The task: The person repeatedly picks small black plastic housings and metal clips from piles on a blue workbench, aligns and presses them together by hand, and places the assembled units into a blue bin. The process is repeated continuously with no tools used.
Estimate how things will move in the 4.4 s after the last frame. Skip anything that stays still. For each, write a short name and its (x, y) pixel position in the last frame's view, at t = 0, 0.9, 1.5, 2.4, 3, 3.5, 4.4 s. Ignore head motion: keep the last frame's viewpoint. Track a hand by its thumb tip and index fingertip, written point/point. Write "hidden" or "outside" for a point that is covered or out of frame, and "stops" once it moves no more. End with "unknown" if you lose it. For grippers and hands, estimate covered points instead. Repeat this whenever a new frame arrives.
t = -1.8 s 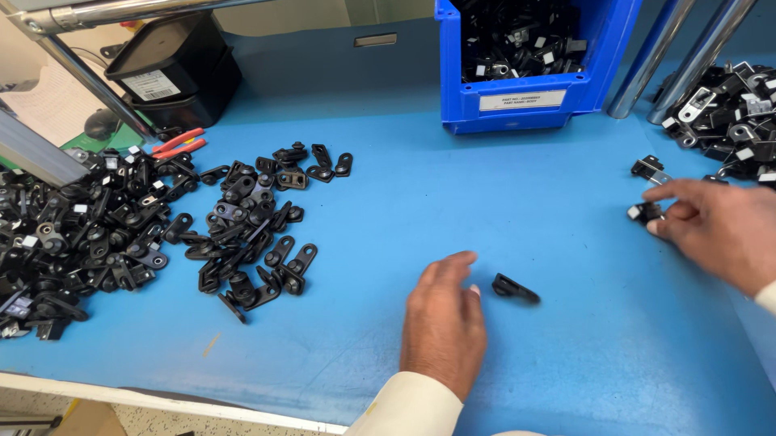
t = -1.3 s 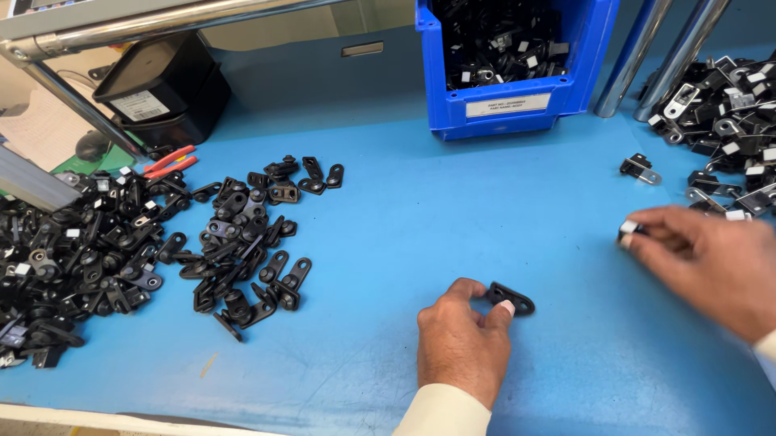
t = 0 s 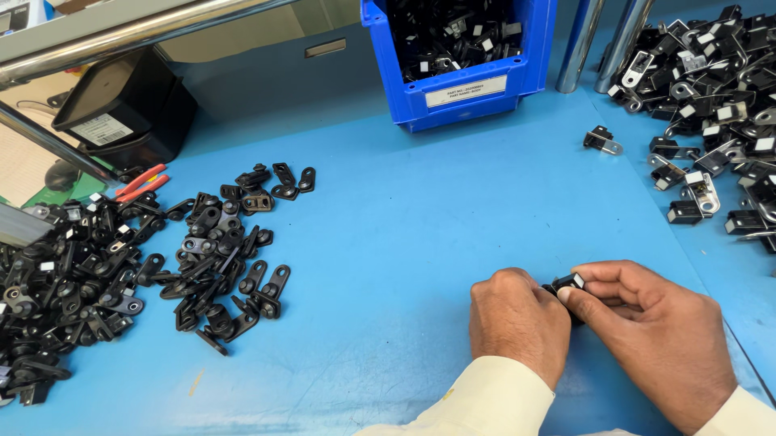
black oblong plastic housing: (552, 292) (569, 276) (579, 267) (586, 269) (576, 264) (569, 266) (570, 275)
metal clip with black block and white tip: (569, 285) (583, 270) (592, 272) (586, 269) (577, 264) (570, 268) (569, 274)
left hand: (540, 291)/(540, 302) (573, 292)/(567, 285) (578, 280)/(560, 262) (603, 284)/(585, 251) (588, 279)/(573, 247) (573, 281)/(565, 248) (580, 290)/(558, 260)
right hand: (570, 297)/(582, 277) (590, 280)/(583, 267) (605, 267)/(598, 261) (603, 264)/(598, 288) (595, 257)/(588, 283) (595, 279)/(596, 271) (600, 277)/(579, 300)

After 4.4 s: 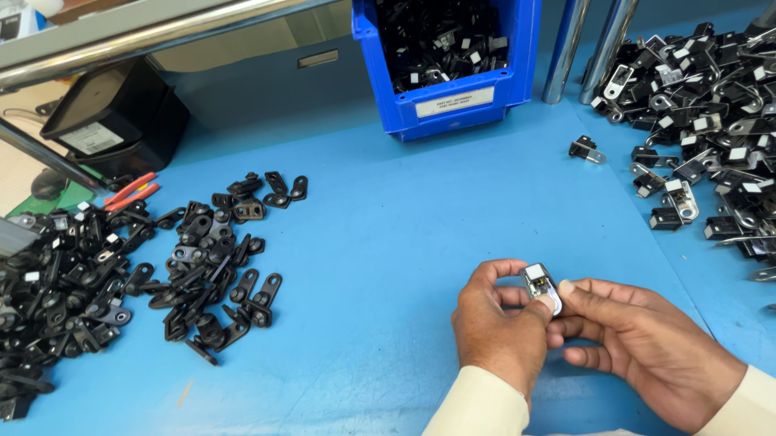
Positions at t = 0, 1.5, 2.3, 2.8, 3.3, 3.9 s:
black oblong plastic housing: (541, 287) (519, 295) (533, 308) (540, 306) (540, 291) (557, 303)
metal clip with black block and white tip: (541, 286) (515, 294) (529, 311) (536, 310) (537, 302) (556, 304)
left hand: (548, 302)/(529, 272) (528, 298)/(492, 285) (551, 318)/(508, 293) (561, 297)/(547, 293) (560, 293)/(538, 284) (541, 300)/(550, 305)
right hand: (572, 288)/(553, 311) (579, 307)/(564, 311) (566, 318)/(559, 320) (576, 302)/(566, 315) (581, 298)/(569, 282) (580, 295)/(572, 293)

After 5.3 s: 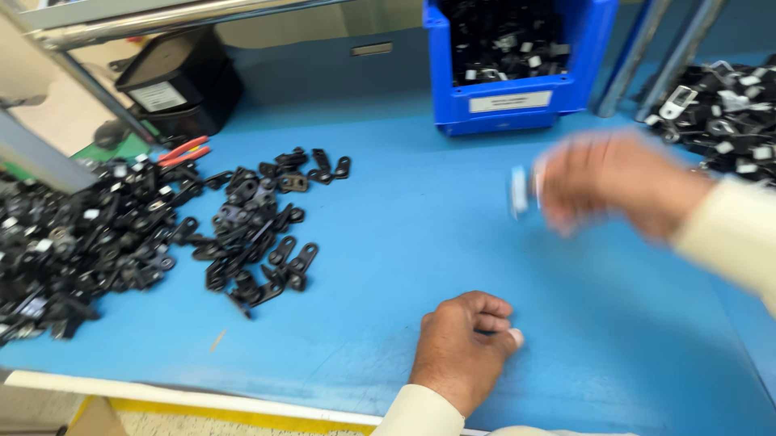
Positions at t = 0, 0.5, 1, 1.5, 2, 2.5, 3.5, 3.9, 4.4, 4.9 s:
metal clip with black block and white tip: (645, 159) (645, 159) (625, 165) (624, 171) (603, 264) (594, 261) (618, 302) (623, 287) (625, 289) (631, 285)
black oblong plastic housing: hidden hidden (341, 245) (398, 250) (411, 248) (509, 253) (620, 285) (626, 280) (630, 279) (646, 278)
left hand: (518, 337)/(507, 313) (287, 247)/(283, 239) (348, 258)/(337, 225) (403, 267)/(398, 241) (418, 249)/(408, 237) (496, 238)/(487, 248) (607, 276)/(608, 285) (623, 296)/(616, 292) (639, 297)/(619, 276) (654, 307)/(638, 281)
right hand: (553, 178)/(547, 182) (615, 184)/(616, 172) (635, 165)/(648, 150) (614, 178)/(637, 153) (604, 276)/(599, 250) (591, 270)/(599, 250) (634, 309)/(626, 280) (637, 287)/(633, 279) (662, 283)/(644, 281) (662, 281)/(654, 280)

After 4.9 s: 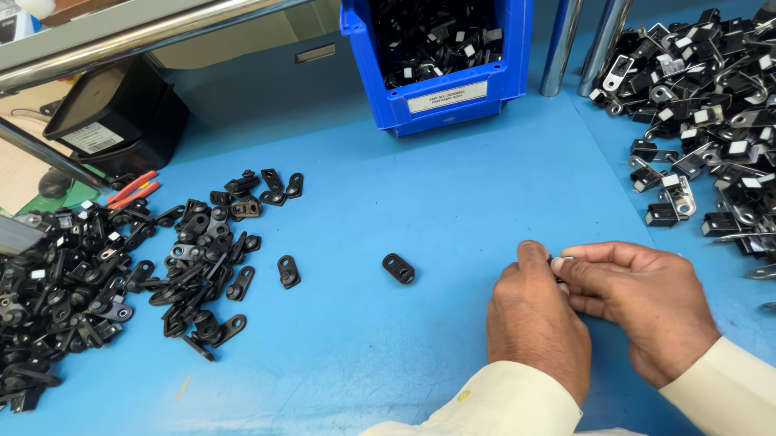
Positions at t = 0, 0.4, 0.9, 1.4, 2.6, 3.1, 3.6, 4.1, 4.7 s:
metal clip with black block and white tip: (558, 266) (547, 274) (547, 290) (548, 302) (511, 280) (476, 278) (427, 282) (396, 277) (345, 294)
black oblong plastic housing: (552, 265) (546, 276) (545, 292) (549, 300) (514, 282) (484, 277) (433, 279) (395, 275) (345, 290)
left hand: (556, 297)/(540, 271) (554, 292)/(535, 260) (553, 308)/(533, 275) (553, 322)/(537, 279) (520, 294)/(495, 274) (490, 277)/(464, 275) (422, 276)/(427, 269) (372, 276)/(385, 279) (326, 297)/(337, 291)
right hand: (570, 266)/(566, 264) (579, 276)/(570, 293) (569, 284)/(563, 307) (568, 303)/(576, 306) (542, 303)/(535, 310) (524, 288)/(519, 286) (469, 279)/(461, 285) (425, 282)/(426, 277) (369, 292)/(376, 288)

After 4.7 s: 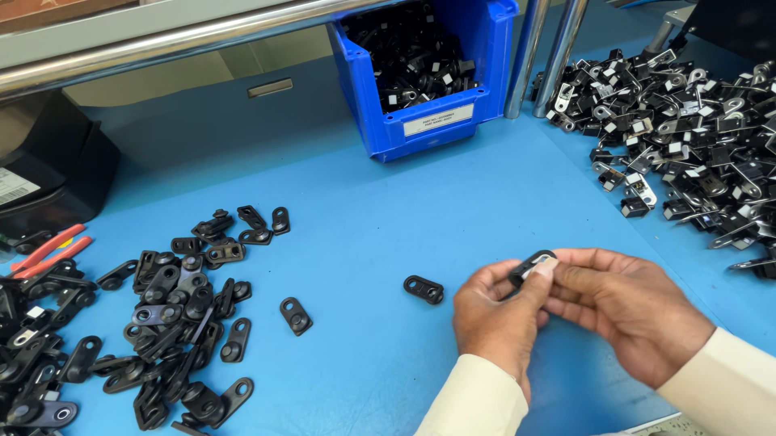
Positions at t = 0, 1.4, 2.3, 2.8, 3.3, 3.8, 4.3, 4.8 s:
metal clip with black block and white tip: (533, 270) (591, 278) hidden hidden hidden hidden hidden hidden
black oblong plastic housing: (532, 266) (593, 282) hidden hidden hidden hidden hidden hidden
black oblong plastic housing: (423, 289) (423, 289) (423, 289) (427, 295) (445, 302) (449, 299) (462, 301) (529, 292)
metal clip with black block and white tip: (610, 178) (610, 178) (610, 178) (600, 189) (560, 222) (567, 228) (550, 240) (570, 272)
left hand: (542, 269)/(528, 268) (597, 288)/(592, 284) (455, 282)/(433, 261) (452, 300)/(439, 290) (468, 305)/(467, 324) (475, 290)/(469, 291) (481, 290)/(475, 292) (547, 283)/(547, 291)
right hand: (562, 262)/(549, 263) (602, 269)/(591, 280) (587, 231)/(581, 228) (583, 195)/(588, 174) (583, 201)/(573, 186) (559, 238)/(559, 201) (550, 249)/(551, 228) (579, 284)/(566, 263)

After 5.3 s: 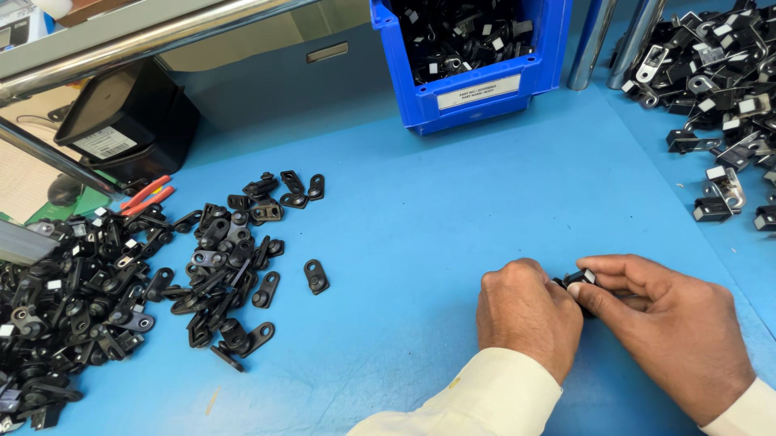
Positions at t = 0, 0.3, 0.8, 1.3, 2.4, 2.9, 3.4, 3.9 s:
black oblong plastic housing: (561, 287) (565, 295) (580, 279) (578, 281) (567, 265) (578, 263) (604, 270) (609, 282)
metal clip with black block and white tip: (580, 280) (585, 303) (590, 275) (593, 279) (585, 266) (592, 261) (612, 266) (621, 278)
left hand: (552, 284)/(548, 293) (548, 285)/(552, 295) (579, 288)/(568, 291) (565, 270)/(563, 278) (575, 274)/(555, 253) (601, 287)/(574, 255) (645, 283)/(611, 253) (632, 291)/(612, 261)
right hand: (584, 296)/(586, 265) (578, 317)/(569, 285) (593, 284)/(592, 271) (600, 292)/(583, 268) (599, 257)/(591, 261) (601, 256)/(599, 251) (631, 262)/(626, 280) (650, 270)/(635, 278)

